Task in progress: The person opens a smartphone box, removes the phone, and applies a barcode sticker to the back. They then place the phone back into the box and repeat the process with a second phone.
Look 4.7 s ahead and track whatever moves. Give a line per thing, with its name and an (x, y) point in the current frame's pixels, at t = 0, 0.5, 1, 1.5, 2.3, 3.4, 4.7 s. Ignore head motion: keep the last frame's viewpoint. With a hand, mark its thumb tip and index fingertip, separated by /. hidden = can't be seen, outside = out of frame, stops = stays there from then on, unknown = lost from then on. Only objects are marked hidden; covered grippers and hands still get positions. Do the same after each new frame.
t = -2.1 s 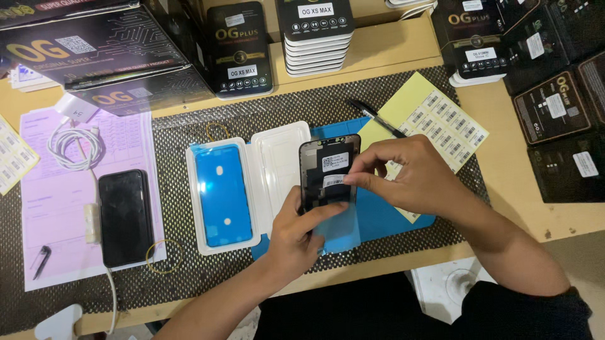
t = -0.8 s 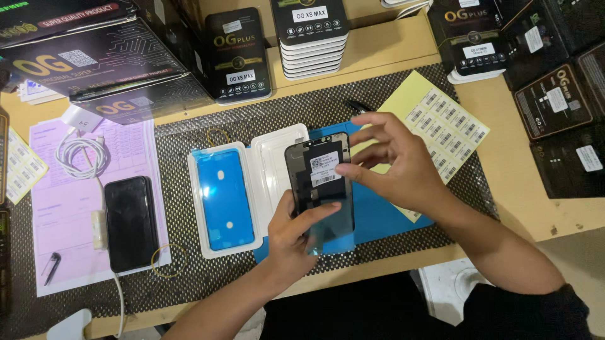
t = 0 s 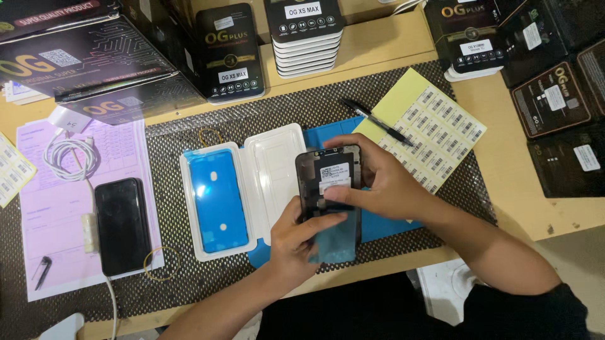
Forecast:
phone screen with blue backing film: (330, 199) (322, 189) (336, 189) (336, 191) (334, 190) (333, 189) (344, 188)
black pen: (378, 123) (378, 122) (415, 149) (396, 157) (391, 156) (391, 154) (410, 103)
white barcode sticker: (335, 186) (323, 170) (334, 169) (334, 171) (333, 172) (332, 171) (347, 175)
left hand: (332, 227)/(343, 216) (324, 224)/(334, 193) (324, 229)/(347, 193) (333, 224)/(345, 193) (335, 221)/(343, 192) (336, 219)/(342, 194) (331, 233)/(351, 205)
right hand: (329, 193)/(325, 148) (396, 139)/(392, 125) (356, 160)/(376, 151) (347, 156)/(360, 171) (346, 156)/(358, 169) (350, 155)/(360, 167) (373, 157)/(355, 131)

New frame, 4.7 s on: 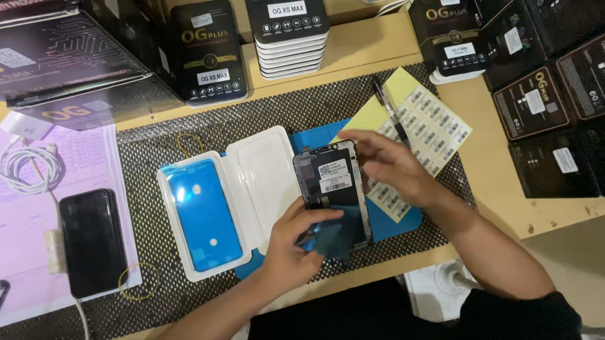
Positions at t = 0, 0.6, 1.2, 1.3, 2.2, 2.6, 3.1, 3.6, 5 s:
phone screen with blue backing film: (333, 197) (333, 198) (326, 201) (330, 206) (316, 213) (315, 215) (320, 218) stops
white barcode sticker: (336, 183) (337, 183) (330, 189) (332, 192) (322, 199) (320, 201) (326, 205) hidden (327, 206)
left hand: (320, 244)/(340, 215) (335, 232)/(329, 191) (324, 212)/(311, 175) (329, 217)/(318, 183) (317, 200)/(313, 198) (299, 191)/(313, 204) (304, 196)/(316, 207) (310, 200)/(319, 211) (313, 206)/(316, 211)
right hand: (362, 165)/(343, 137) (365, 171)/(340, 172) (334, 197)/(319, 177) (334, 180)/(317, 174) (330, 225)/(316, 208) (326, 219)/(314, 199) (320, 208)/(315, 205) (323, 203)/(320, 207) (328, 177)/(337, 221)

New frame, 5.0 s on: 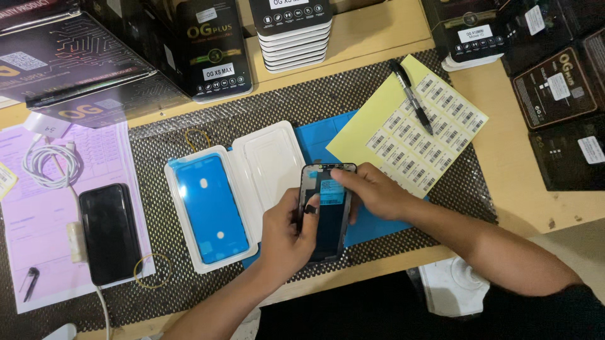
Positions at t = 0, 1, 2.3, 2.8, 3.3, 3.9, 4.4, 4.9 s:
phone screen with blue backing film: (324, 212) (327, 213) (318, 203) (328, 190) (328, 189) (312, 187) (288, 176) (282, 182)
white barcode sticker: (331, 199) (333, 197) (324, 192) (333, 175) (333, 175) (314, 166) (283, 157) (280, 162)
left hand: (316, 199)/(319, 205) (314, 205)/(316, 201) (299, 203)/(304, 199) (313, 209)/(304, 175) (313, 210)/(305, 179) (281, 192)/(286, 181) (209, 181)/(173, 178) (197, 177)/(168, 171)
right hand: (332, 170)/(341, 214) (347, 169)/(328, 157) (338, 213)/(328, 197) (345, 201)/(334, 173) (342, 199)/(331, 171) (343, 189)/(327, 167) (313, 172)/(304, 150) (305, 187)/(297, 149)

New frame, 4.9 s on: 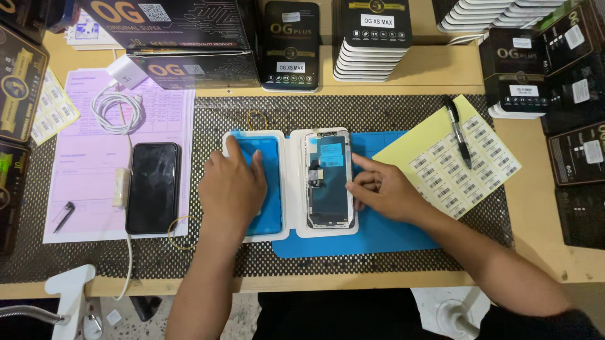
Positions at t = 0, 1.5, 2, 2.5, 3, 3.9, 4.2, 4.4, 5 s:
black OG Plus box: (288, 184) (288, 184) (293, 186) (295, 186) (307, 176) (326, 182) (326, 184) stops
blue adhesive sheet: (265, 187) (265, 187) (262, 186) (268, 183) (281, 175) hidden hidden hidden hidden
left hand: (257, 155)/(229, 144) (264, 148)/(229, 142) (256, 137)/(225, 130) (252, 131)/(246, 133) (267, 135)/(259, 133) (341, 201)/(339, 176) (342, 209)/(338, 177) (345, 206)/(338, 178) (306, 171)/(300, 159)
right hand: (351, 188)/(350, 153) (343, 196)/(340, 152) (342, 195)/(336, 155) (342, 202)/(335, 158) (339, 203)/(335, 153) (354, 178)/(351, 164) (353, 183)/(352, 166) (352, 183)/(349, 163) (334, 260)/(320, 207)

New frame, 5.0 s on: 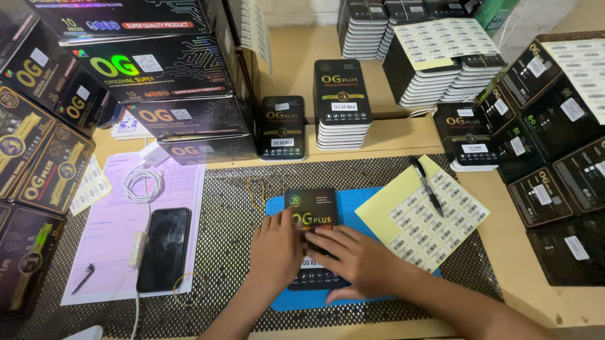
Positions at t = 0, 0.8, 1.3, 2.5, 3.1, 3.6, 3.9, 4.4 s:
black OG Plus box: (316, 238) (322, 183) (282, 129) (281, 124) stops
black OG Plus box: (341, 91) (341, 91) (341, 91) (340, 99) (315, 217) (313, 217) (309, 216) (300, 210)
left hand: (296, 224)/(292, 215) (260, 231)/(258, 211) (284, 239)/(300, 225) (325, 238)/(323, 229) (358, 278)/(330, 220) (348, 264)/(326, 220) (345, 260)/(342, 222) (264, 212)/(269, 183)
right hand: (324, 304)/(308, 254) (361, 210)/(354, 191) (292, 168)/(285, 157) (353, 135)/(334, 128) (344, 277)/(329, 255) (344, 239)/(335, 211) (341, 234)/(345, 217) (332, 230)/(327, 205)

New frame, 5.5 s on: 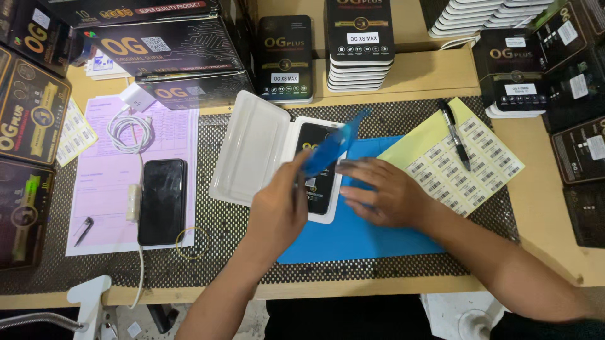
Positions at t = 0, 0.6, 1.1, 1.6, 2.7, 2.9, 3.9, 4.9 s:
blue adhesive sheet: (331, 148) (263, 147) (254, 151) (257, 157) (255, 163) stops
phone screen with black OG Plus film: (319, 175) (319, 175) (319, 175) (319, 175) (319, 175) (319, 175) (318, 164) (370, 171)
left hand: (299, 182)/(311, 153) (262, 176)/(238, 154) (253, 176)/(234, 161) (266, 188)/(244, 169) (332, 218)/(301, 158) (332, 218)/(302, 159) (329, 219)/(298, 151) (367, 229)/(363, 188)
right hand: (346, 201)/(334, 192) (341, 227)/(336, 208) (342, 222)/(336, 209) (342, 220)/(336, 209) (313, 143)/(319, 126) (311, 140)/(320, 126) (310, 123)/(318, 124) (426, 132)/(426, 133)

